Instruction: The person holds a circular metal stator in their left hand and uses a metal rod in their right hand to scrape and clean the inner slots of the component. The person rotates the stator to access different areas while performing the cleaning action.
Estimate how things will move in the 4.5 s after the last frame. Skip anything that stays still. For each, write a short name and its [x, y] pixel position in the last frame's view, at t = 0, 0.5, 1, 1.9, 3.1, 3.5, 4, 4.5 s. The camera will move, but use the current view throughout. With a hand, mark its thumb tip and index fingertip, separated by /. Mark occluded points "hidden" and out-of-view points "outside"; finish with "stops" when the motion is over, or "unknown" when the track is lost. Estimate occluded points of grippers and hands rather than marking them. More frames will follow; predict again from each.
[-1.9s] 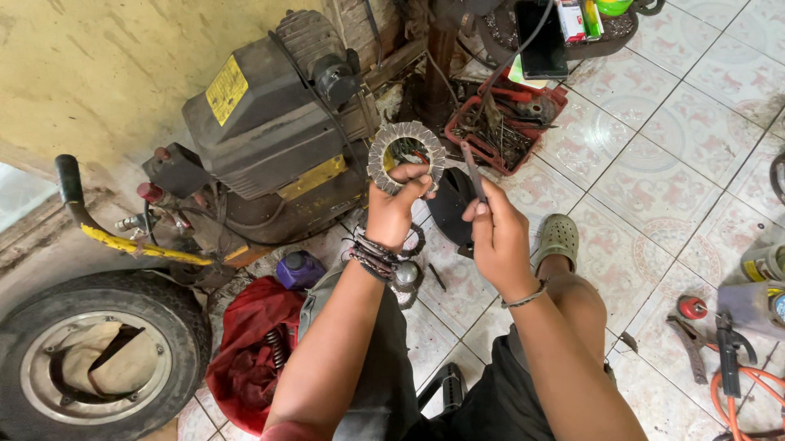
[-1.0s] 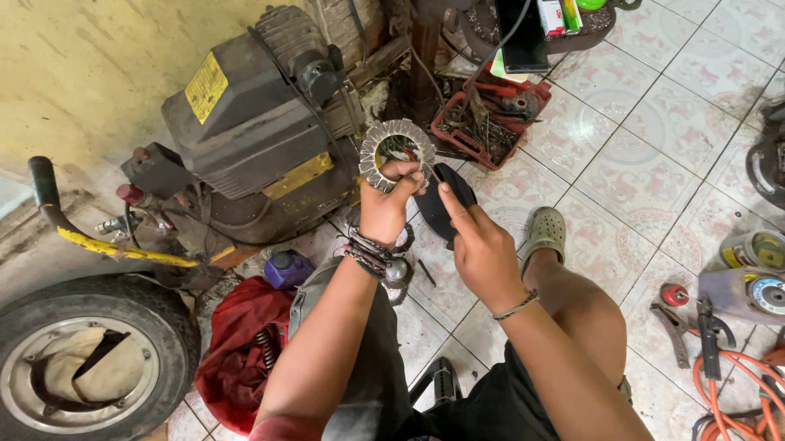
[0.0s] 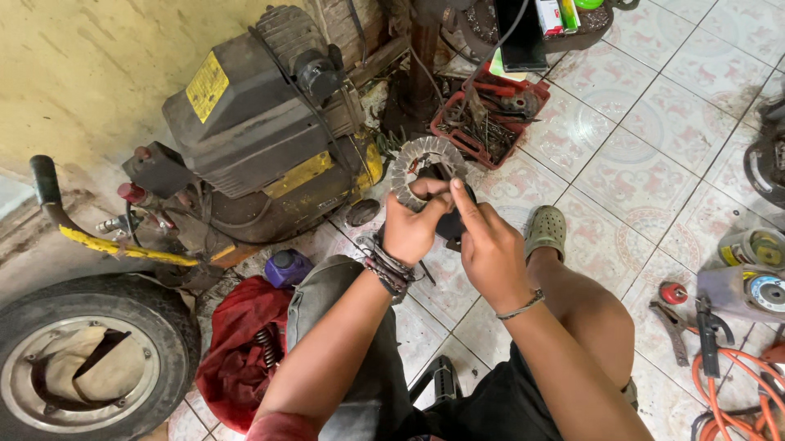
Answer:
slotted metal stator ring: [428, 173] [420, 171] [416, 170] [428, 176] [407, 160] [410, 165] [406, 164] [401, 162]
left hand: [449, 194]/[454, 189] [444, 192]/[447, 187] [438, 189]/[440, 182] [447, 196]/[452, 191] [431, 185]/[430, 175] [434, 187]/[434, 178] [430, 186]/[428, 178] [425, 184]/[426, 176]

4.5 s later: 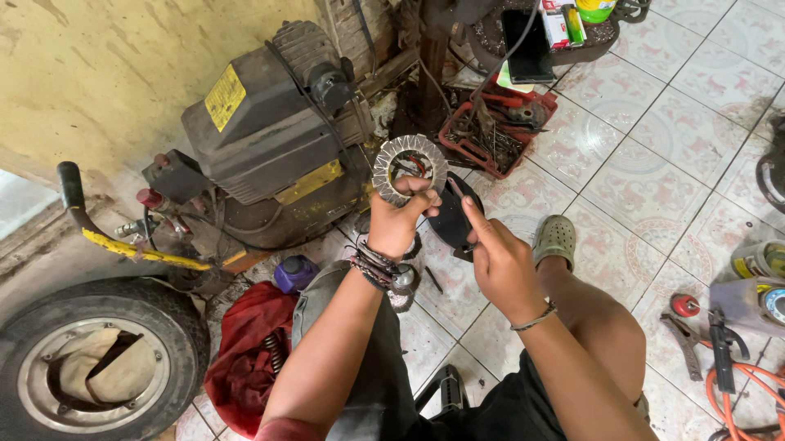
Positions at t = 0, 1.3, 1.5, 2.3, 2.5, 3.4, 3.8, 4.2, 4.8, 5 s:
right hand: [488, 238]/[466, 202] [483, 229]/[460, 195] [486, 229]/[469, 193] [481, 235]/[455, 197] [482, 236]/[454, 199] [478, 237]/[450, 203] [486, 233]/[463, 199] [486, 225]/[458, 196] stops

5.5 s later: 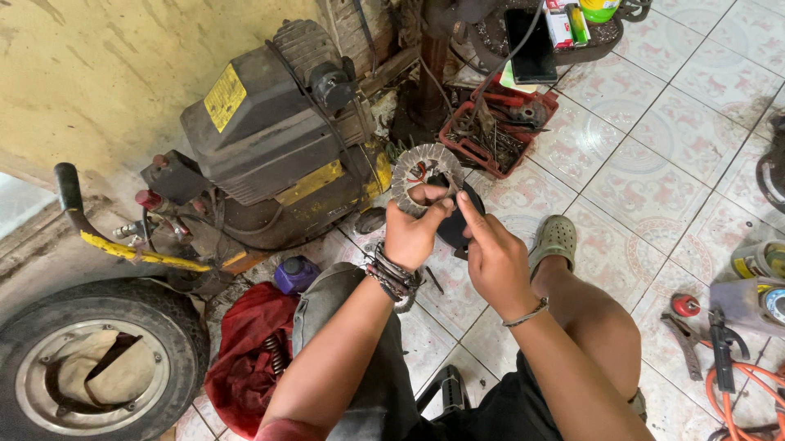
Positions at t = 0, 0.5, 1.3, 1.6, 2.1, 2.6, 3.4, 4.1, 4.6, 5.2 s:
slotted metal stator ring: [427, 180] [430, 185] [412, 173] [410, 173] [412, 175] [421, 180] [391, 168] [403, 172] [415, 180] [426, 181]
left hand: [448, 201]/[446, 194] [450, 203]/[450, 196] [436, 193]/[434, 186] [434, 191]/[432, 185] [437, 194]/[434, 186] [445, 198]/[445, 193] [415, 186]/[414, 178] [426, 190]/[424, 182] [438, 200]/[439, 194] [448, 202]/[450, 199]

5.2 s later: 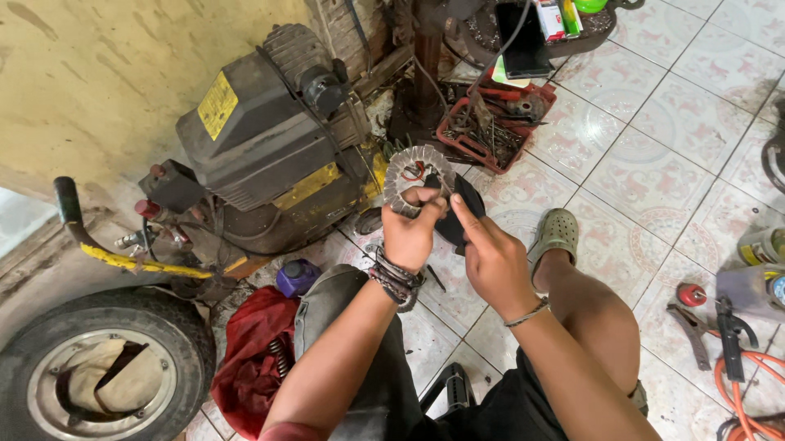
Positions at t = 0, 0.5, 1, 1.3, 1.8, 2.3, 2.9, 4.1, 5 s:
slotted metal stator ring: [418, 181] [404, 174] [409, 176] [410, 176] [408, 176] [424, 186] [388, 170] [417, 182] [410, 178]
left hand: [441, 201]/[444, 198] [427, 192]/[426, 185] [432, 195]/[431, 187] [433, 195]/[432, 187] [430, 193]/[428, 187] [447, 203]/[450, 199] [414, 187]/[412, 181] [438, 199]/[438, 195] [424, 195]/[426, 188]

